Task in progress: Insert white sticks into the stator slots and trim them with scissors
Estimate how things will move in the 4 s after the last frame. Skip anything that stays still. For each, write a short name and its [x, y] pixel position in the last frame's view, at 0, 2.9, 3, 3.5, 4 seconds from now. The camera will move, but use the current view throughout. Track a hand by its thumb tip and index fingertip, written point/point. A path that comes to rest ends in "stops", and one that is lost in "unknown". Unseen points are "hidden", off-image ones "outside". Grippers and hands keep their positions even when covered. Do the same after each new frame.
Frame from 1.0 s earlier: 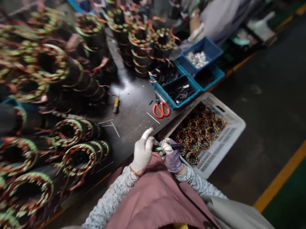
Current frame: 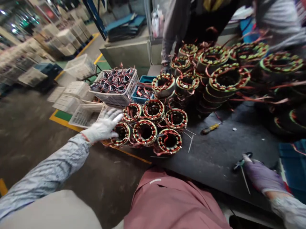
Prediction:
copper-wound stator: [132, 113] outside outside hidden hidden
copper-wound stator: [120, 134] outside outside hidden hidden
copper-wound stator: [153, 109] outside outside hidden hidden
copper-wound stator: [145, 132] outside outside hidden hidden
left hand: [116, 131]/[123, 116] outside outside outside [177, 151]/[182, 146]

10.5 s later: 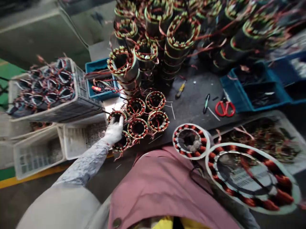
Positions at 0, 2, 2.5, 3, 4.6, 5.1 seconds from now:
copper-wound stator: hidden [226, 158] hidden hidden [259, 161] [259, 161]
copper-wound stator: hidden [212, 159] hidden hidden [241, 159] [241, 159]
copper-wound stator: [117, 120] [232, 146] [232, 145] hidden [233, 143] [233, 143]
copper-wound stator: [121, 141] [214, 140] [215, 145] hidden [216, 142] [216, 142]
left hand: [119, 133]/[121, 117] [236, 147]/[237, 153] [237, 146]/[240, 151] [219, 159]/[224, 154] unknown

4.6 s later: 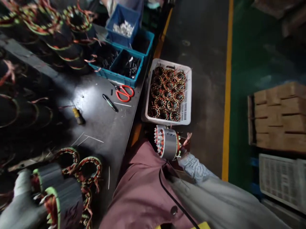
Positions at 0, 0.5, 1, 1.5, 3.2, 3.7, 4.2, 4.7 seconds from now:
black and green marker pen: [110, 102] [110, 102] [110, 102] [110, 102] [178, 109] [193, 96] [184, 105] [171, 107]
black marker cap: hidden hidden hidden hidden [170, 106] [168, 115] [161, 122] hidden

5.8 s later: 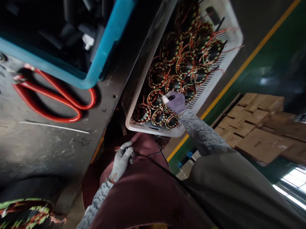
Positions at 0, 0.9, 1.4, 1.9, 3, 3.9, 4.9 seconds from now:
black and green marker pen: [170, 98] [180, 108] [199, 94] hidden [181, 46] [217, 60] [222, 50]
left hand: [133, 147]/[131, 143] [144, 140]/[139, 138] [152, 135]/[145, 133] [151, 132]/[144, 131] [143, 130]/[138, 129] [151, 128]/[143, 127] [154, 125]/[147, 126]
right hand: [163, 96]/[165, 99] [175, 106]/[176, 108] [193, 92]/[194, 94] unknown

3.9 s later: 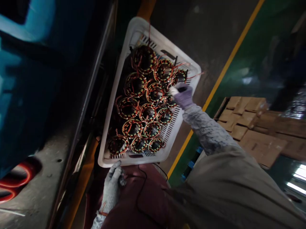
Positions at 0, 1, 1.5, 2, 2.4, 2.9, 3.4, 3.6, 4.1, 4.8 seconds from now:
black and green marker pen: [179, 90] [185, 79] [170, 71] [158, 55] [161, 60] outside hidden outside hidden hidden
left hand: [122, 167]/[119, 162] [126, 161]/[124, 158] [123, 161]/[122, 158] [118, 165]/[119, 160] [116, 172]/[117, 163] outside outside outside outside outside
right hand: [169, 89]/[169, 92] [181, 77]/[183, 79] [165, 70]/[169, 71] [151, 54]/[154, 56] [148, 60]/[151, 63] outside unknown

